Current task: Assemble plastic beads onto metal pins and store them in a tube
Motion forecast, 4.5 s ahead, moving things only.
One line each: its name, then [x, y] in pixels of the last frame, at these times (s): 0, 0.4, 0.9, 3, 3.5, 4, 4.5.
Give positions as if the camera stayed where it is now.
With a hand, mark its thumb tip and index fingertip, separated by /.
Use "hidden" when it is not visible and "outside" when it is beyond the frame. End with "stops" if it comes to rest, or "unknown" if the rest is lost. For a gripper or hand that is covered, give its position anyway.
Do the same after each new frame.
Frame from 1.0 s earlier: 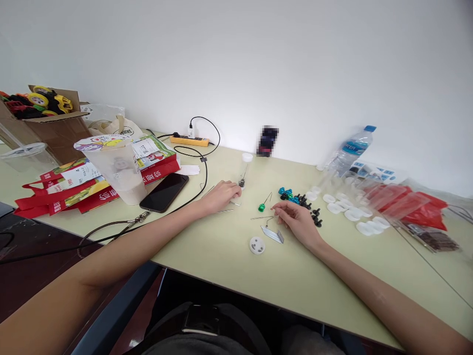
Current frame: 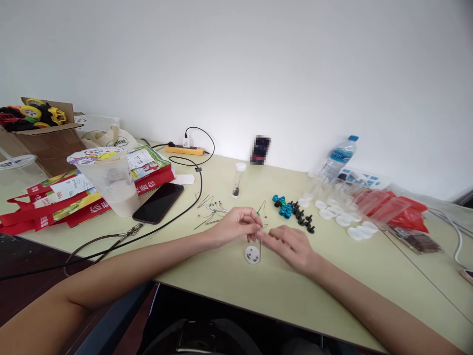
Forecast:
thin metal pin: [260, 248] [272, 250] hidden [264, 222] stops
left hand: [298, 232]/[296, 232] [290, 226]/[289, 228] [293, 215]/[293, 215] unknown
right hand: [306, 246]/[294, 242] [311, 249]/[302, 250] [321, 212]/[317, 221] [308, 222]/[305, 220] [306, 223]/[303, 225] [306, 224]/[303, 222] [304, 227]/[298, 226]

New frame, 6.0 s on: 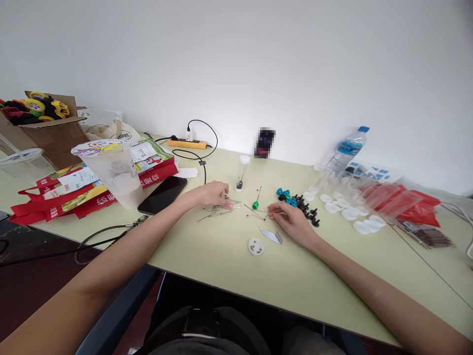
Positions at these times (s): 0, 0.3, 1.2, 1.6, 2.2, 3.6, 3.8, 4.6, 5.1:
small silver metal tube: hidden hidden hidden hidden hidden [267, 236] [264, 240] [260, 246] [260, 247]
left hand: [267, 212]/[262, 202] [263, 216]/[264, 202] [268, 200]/[267, 206] [265, 196]/[266, 201] [270, 205]/[270, 209] [288, 266]/[295, 246] [290, 263]/[295, 249] [289, 258]/[292, 249] [288, 258]/[291, 248]
right hand: [310, 218]/[304, 216] [321, 211]/[315, 210] [315, 220]/[308, 222] [310, 233]/[307, 240] [313, 236]/[309, 243] [310, 240]/[303, 242] [308, 245]/[297, 244] [304, 251]/[295, 251] [304, 252]/[294, 251]

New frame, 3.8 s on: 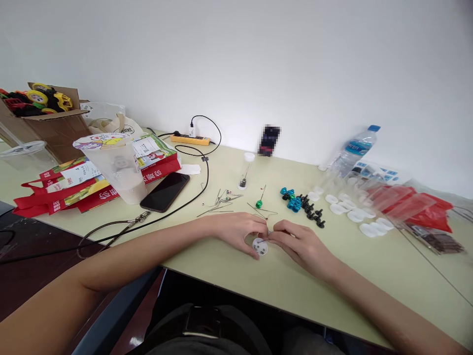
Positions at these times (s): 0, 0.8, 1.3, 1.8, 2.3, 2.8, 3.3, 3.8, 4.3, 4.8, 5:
small silver metal tube: [268, 239] [263, 245] [263, 246] [264, 243] [265, 231] [277, 209] [276, 208] [275, 209] stops
left hand: [293, 264]/[299, 250] [292, 259]/[296, 249] [291, 259]/[295, 249] [291, 259]/[295, 249] [290, 264]/[295, 244] [296, 210]/[297, 205] [300, 211]/[296, 208] [307, 215]/[308, 211] [305, 217]/[302, 213] [306, 220]/[303, 215] [305, 216]/[308, 213]
right hand: [313, 246]/[301, 245] [309, 252]/[299, 251] [308, 252]/[298, 251] [309, 250]/[297, 250] [311, 235]/[306, 238] [319, 217]/[318, 220] [318, 218]/[316, 220] [317, 219]/[316, 221] stops

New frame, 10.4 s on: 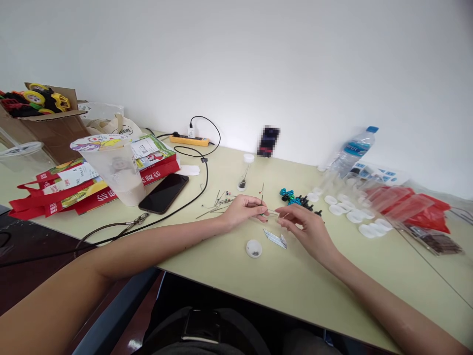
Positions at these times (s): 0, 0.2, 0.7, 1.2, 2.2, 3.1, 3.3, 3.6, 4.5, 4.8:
green bead on a metal pin: [262, 212] [264, 214] [262, 214] [265, 209] [252, 195] [252, 196] stops
small silver metal tube: [273, 213] [276, 215] [274, 215] [276, 214] [279, 206] [270, 216] [269, 218] [270, 222] [271, 225] [272, 231]
left hand: [304, 215]/[304, 217] [306, 219]/[306, 221] [305, 218]/[306, 220] [307, 224]/[308, 220] [292, 205]/[295, 204] [289, 207]/[292, 205] [291, 206]/[292, 204] [293, 208]/[293, 208] stops
right hand: [317, 222]/[312, 220] [321, 219]/[313, 217] [318, 221]/[310, 219] [317, 220]/[310, 215] [321, 213]/[318, 219] [312, 219]/[309, 225] [310, 222]/[308, 227] [312, 225]/[310, 229] [316, 227]/[311, 232] [318, 231]/[314, 240]

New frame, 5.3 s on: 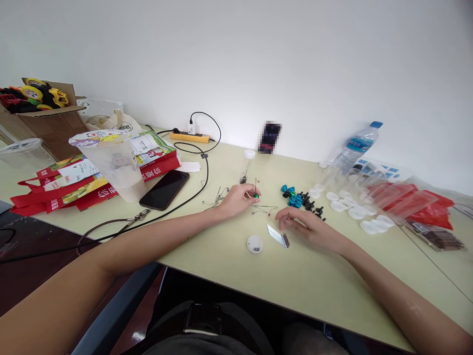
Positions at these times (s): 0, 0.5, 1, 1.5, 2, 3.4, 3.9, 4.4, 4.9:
green bead on a metal pin: [256, 195] [261, 194] [262, 197] [265, 202] [268, 204] [270, 208] stops
black plastic bead: [324, 220] [324, 220] [285, 222] [273, 218] [274, 216] [282, 205] [282, 211] stops
left hand: [293, 204]/[296, 203] [301, 205]/[300, 201] [301, 208]/[301, 203] [303, 213]/[305, 207] [303, 214]/[302, 208] [304, 213]/[306, 209] [303, 214]/[306, 210] stops
right hand: [323, 224]/[314, 227] [350, 208]/[352, 213] [326, 224]/[323, 223] [310, 227]/[306, 224] [312, 224]/[309, 227] [321, 213]/[311, 202] [317, 222]/[314, 215] [317, 224]/[316, 218] [317, 222]/[320, 220]

